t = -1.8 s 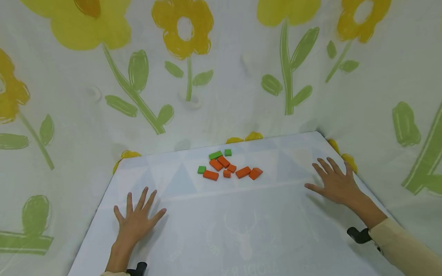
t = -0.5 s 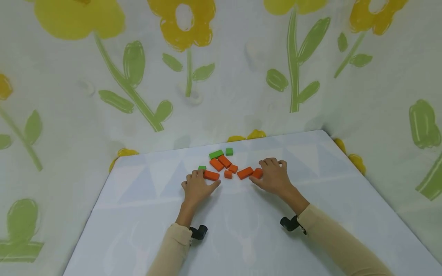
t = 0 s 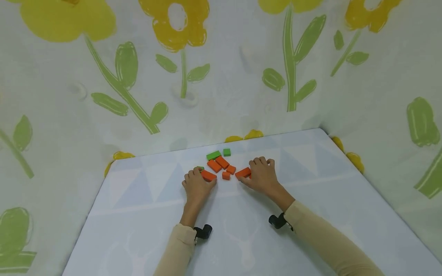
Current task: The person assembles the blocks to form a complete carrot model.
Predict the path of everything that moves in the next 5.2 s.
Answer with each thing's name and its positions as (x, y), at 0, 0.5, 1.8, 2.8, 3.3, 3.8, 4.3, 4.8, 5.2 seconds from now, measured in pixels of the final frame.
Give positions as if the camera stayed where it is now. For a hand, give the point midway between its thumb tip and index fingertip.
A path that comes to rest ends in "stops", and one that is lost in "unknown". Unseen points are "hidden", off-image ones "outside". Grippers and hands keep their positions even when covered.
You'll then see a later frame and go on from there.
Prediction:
orange rectangular block: (209, 176) (210, 198) (209, 207) stops
orange rectangular block: (243, 173) (242, 173) (232, 193) (218, 205) stops
left hand: (207, 175) (210, 199) (208, 207) stops
right hand: (244, 175) (243, 174) (230, 195) (216, 207) (216, 207) (220, 199) (250, 173) (244, 169) (225, 161)

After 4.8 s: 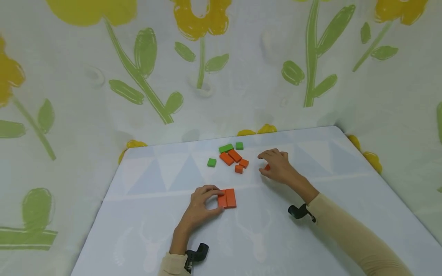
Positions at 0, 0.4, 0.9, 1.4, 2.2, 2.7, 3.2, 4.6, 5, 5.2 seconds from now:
orange rectangular block: (235, 156) (235, 156) (233, 155) (233, 155) (239, 164) (241, 188) (238, 195) stops
small orange square block: (244, 163) (244, 163) (244, 163) (244, 163) (244, 163) (244, 163) (244, 163) (246, 163) (251, 166) (250, 174)
right hand: (257, 164) (238, 155) (233, 156) (232, 157) (239, 166) (240, 189) (238, 197) (246, 164) (250, 168) (250, 176)

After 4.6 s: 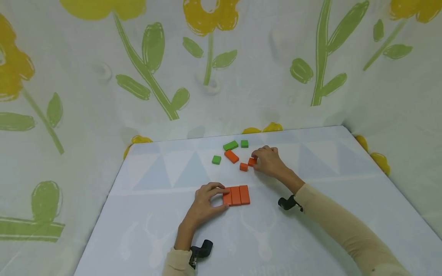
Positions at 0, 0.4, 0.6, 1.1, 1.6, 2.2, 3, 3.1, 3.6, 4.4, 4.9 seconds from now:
small orange square block: (252, 162) (257, 165) (256, 172) (244, 198) (235, 208) stops
small orange square block: (244, 166) (244, 166) (244, 166) (244, 166) (244, 166) (244, 166) (244, 166) (244, 167) (246, 167) (245, 189) (245, 207)
right hand: (252, 163) (256, 166) (256, 174) (244, 198) (234, 210) (233, 211) (242, 166) (242, 167) (245, 168) (245, 190) (244, 209)

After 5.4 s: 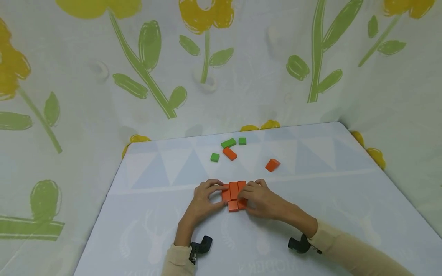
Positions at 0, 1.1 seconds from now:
right hand: (241, 206) (242, 164)

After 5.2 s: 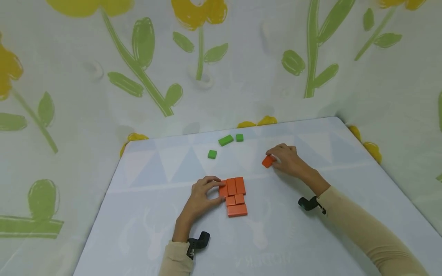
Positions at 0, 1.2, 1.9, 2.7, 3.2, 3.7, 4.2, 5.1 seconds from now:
orange triangular block: (269, 161) (263, 175) (261, 178) (239, 215) (237, 216) stops
right hand: (269, 160) (261, 177) (260, 179) (236, 216) (234, 218) (237, 195) (235, 162) (227, 140)

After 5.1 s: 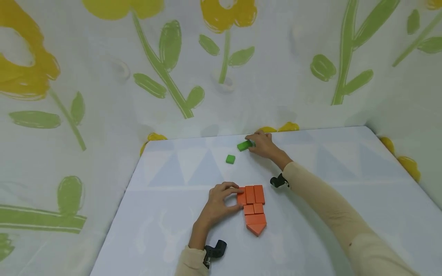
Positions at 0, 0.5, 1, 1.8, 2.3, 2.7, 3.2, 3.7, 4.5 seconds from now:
green rectangular block: (244, 145) (247, 156) (248, 176) (248, 181) stops
small green square block: (231, 159) (231, 159) (231, 159) (231, 159) (231, 159) (229, 158) (234, 170) (237, 174) (237, 174)
right hand: (247, 144) (250, 156) (250, 176) (247, 170) (231, 158) (229, 157) (234, 168) (239, 171) (259, 142)

